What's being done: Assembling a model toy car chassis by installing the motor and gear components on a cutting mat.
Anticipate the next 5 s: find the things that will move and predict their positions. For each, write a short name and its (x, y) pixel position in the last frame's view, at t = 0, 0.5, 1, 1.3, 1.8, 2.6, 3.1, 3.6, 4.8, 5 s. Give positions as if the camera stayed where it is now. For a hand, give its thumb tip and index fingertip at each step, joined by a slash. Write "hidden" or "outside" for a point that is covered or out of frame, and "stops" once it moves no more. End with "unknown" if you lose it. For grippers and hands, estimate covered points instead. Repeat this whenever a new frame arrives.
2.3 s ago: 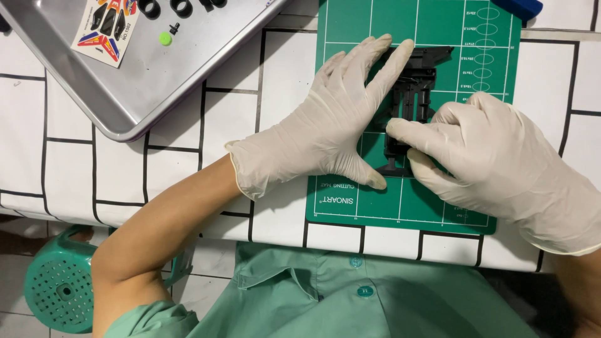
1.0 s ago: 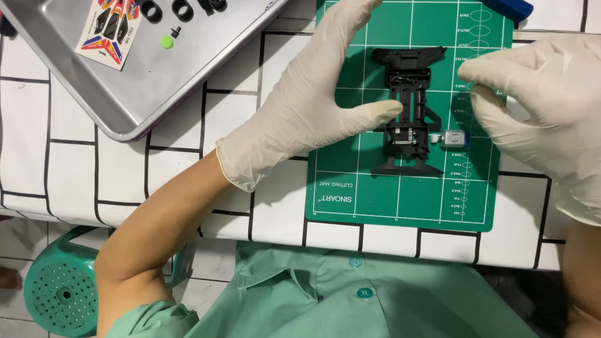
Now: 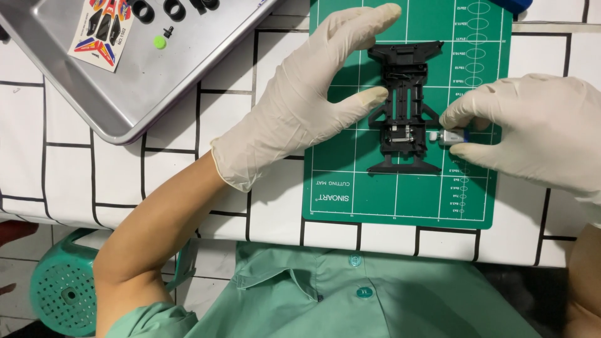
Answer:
small silver motor with blue end cap: (453, 137) (452, 128) (437, 122) (432, 114) (429, 114) (434, 121) (436, 122) (435, 121) (431, 104) (427, 115)
left hand: (380, 90)/(393, 13) (396, 114)/(416, 46) (415, 155)/(428, 96) (416, 143)/(421, 94) (419, 137)/(416, 101) (421, 135)/(425, 114) (423, 134)/(427, 116) (423, 134)/(426, 116) (409, 115)/(416, 80) (405, 121)/(422, 97)
right hand: (454, 148)/(450, 122) (463, 143)/(430, 102) (444, 134)/(438, 91) (440, 131)/(438, 84) (427, 131)/(434, 90) (423, 120)/(430, 103) (426, 118)/(437, 99) (429, 118)/(437, 102) (442, 121)/(453, 73) (435, 120)/(430, 94)

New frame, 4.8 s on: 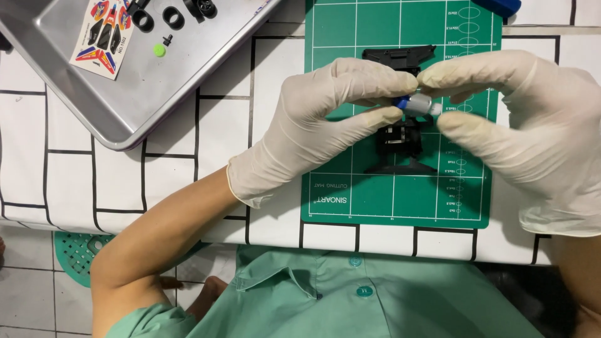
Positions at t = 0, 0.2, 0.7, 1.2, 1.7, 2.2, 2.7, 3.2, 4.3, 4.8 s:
small silver motor with blue end cap: (418, 105) (416, 116) (412, 133) (397, 139) (398, 137) (398, 135) (397, 136) (393, 138) stops
left hand: (399, 116)/(404, 83) (397, 122)/(411, 99) (402, 126)/(417, 118) (389, 135)/(395, 122) (394, 138)/(393, 126) (396, 137)/(392, 125) (397, 133)/(391, 126) (395, 134)/(388, 127) (392, 136)/(388, 124) (393, 133)/(394, 106)
right hand: (432, 122)/(441, 75) (426, 121)/(420, 96) (417, 139)/(416, 119) (402, 140)/(393, 132) (399, 139)/(401, 129) (405, 133)/(404, 121) (401, 126)/(406, 127) (399, 130)/(405, 130) (393, 135)/(396, 141) (400, 145)/(400, 132)

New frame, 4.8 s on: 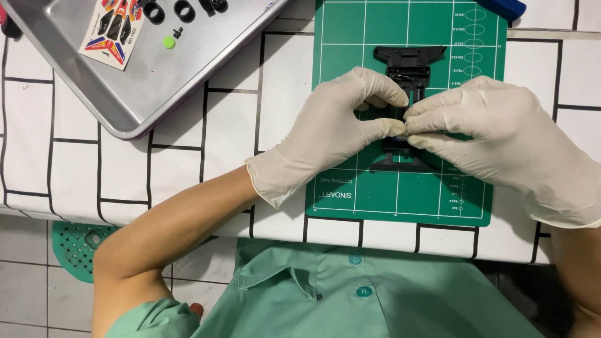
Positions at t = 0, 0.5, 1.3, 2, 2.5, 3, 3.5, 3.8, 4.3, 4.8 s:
left hand: (402, 129)/(403, 103) (404, 131)/(404, 98) (403, 133)/(402, 98) (411, 138)/(397, 82) (415, 137)/(399, 82) (412, 137)/(393, 87) (403, 130)/(392, 82) (404, 131)/(389, 85) (412, 137)/(396, 70) (408, 136)/(399, 71)
right hand: (409, 142)/(409, 129) (413, 135)/(409, 104) (408, 133)/(413, 119) (425, 126)/(432, 109) (406, 135)/(421, 118) (405, 135)/(419, 119) (408, 137)/(423, 120) (410, 136)/(424, 122) (425, 120)/(417, 89) (445, 108)/(431, 76)

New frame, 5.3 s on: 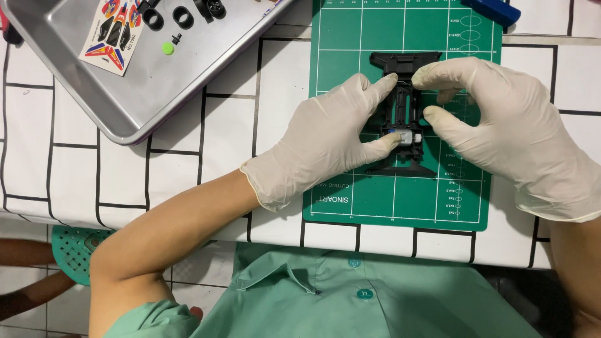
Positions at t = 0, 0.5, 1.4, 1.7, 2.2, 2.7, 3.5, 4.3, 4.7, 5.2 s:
small black gear pin: (177, 39) (177, 39) (177, 39) (214, 48) (284, 64) (366, 83) (402, 118) (410, 114) (418, 98) (419, 77)
left hand: (405, 139)/(393, 75) (398, 129)/(391, 76) unknown
right hand: (433, 112)/(424, 78) (442, 104)/(434, 71) (446, 87)/(452, 55) (448, 85)/(452, 56) (457, 78)/(457, 56) (431, 92)/(449, 70) (405, 122)/(422, 90) (412, 114)/(432, 79) (420, 93)/(442, 63) (423, 66)/(431, 47)

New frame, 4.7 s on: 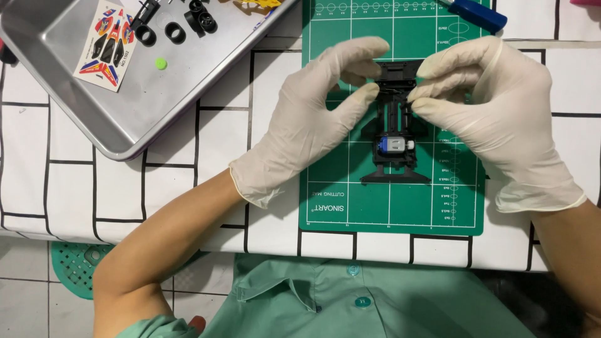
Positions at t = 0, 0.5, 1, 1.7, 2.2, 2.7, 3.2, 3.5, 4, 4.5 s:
small black gear pin: (408, 103) (407, 82) (401, 86) (393, 89) (388, 92) hidden hidden hidden hidden hidden
left hand: (374, 89)/(380, 50) (382, 83)/(384, 54) (382, 83)/(383, 54) (383, 88)/(387, 47) (382, 89)/(385, 49) (380, 90)/(385, 50) (380, 91)/(384, 52) (381, 87)/(384, 50) (371, 58)/(375, 17) outside
right hand: (409, 99)/(429, 69) (411, 72)/(417, 54) (415, 75)/(407, 63) (401, 69)/(403, 73) (394, 77)/(401, 77) (403, 82)/(408, 74) (402, 87)/(404, 76) (403, 89)/(404, 78) (454, 60)/(462, 40) (483, 58)/(490, 31)

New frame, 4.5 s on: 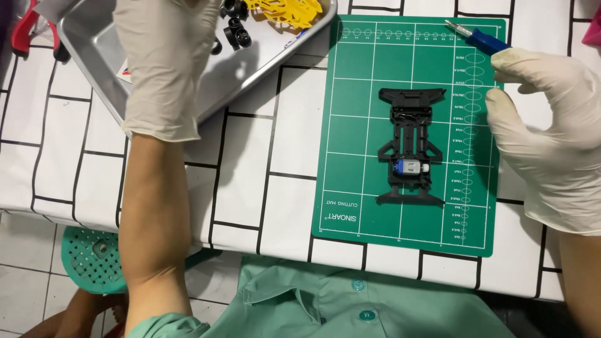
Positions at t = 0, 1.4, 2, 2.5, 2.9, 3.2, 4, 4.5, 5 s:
thin metal axle: hidden hidden (443, 102) (500, 105) (497, 84) (500, 84) (441, 124) (423, 135) (420, 141)
black toy wheel: hidden hidden hidden hidden (241, 36) (239, 30) (408, 117) (413, 127) (411, 132)
left hand: (193, 5)/(186, 5) outside (375, 114)/(399, 118) (348, 41)/(338, 31) (240, 50)/(241, 18) (243, 43)/(241, 16) (408, 130)/(419, 99) (409, 143)/(415, 112) (409, 148)/(417, 118)
right hand: (498, 87)/(505, 63) (493, 85)/(500, 64) (447, 122)/(463, 85) (485, 97)/(475, 100) (492, 87)/(485, 89) (496, 90)/(486, 90) (457, 131)/(440, 125) (435, 146)/(425, 134) (432, 151)/(420, 146)

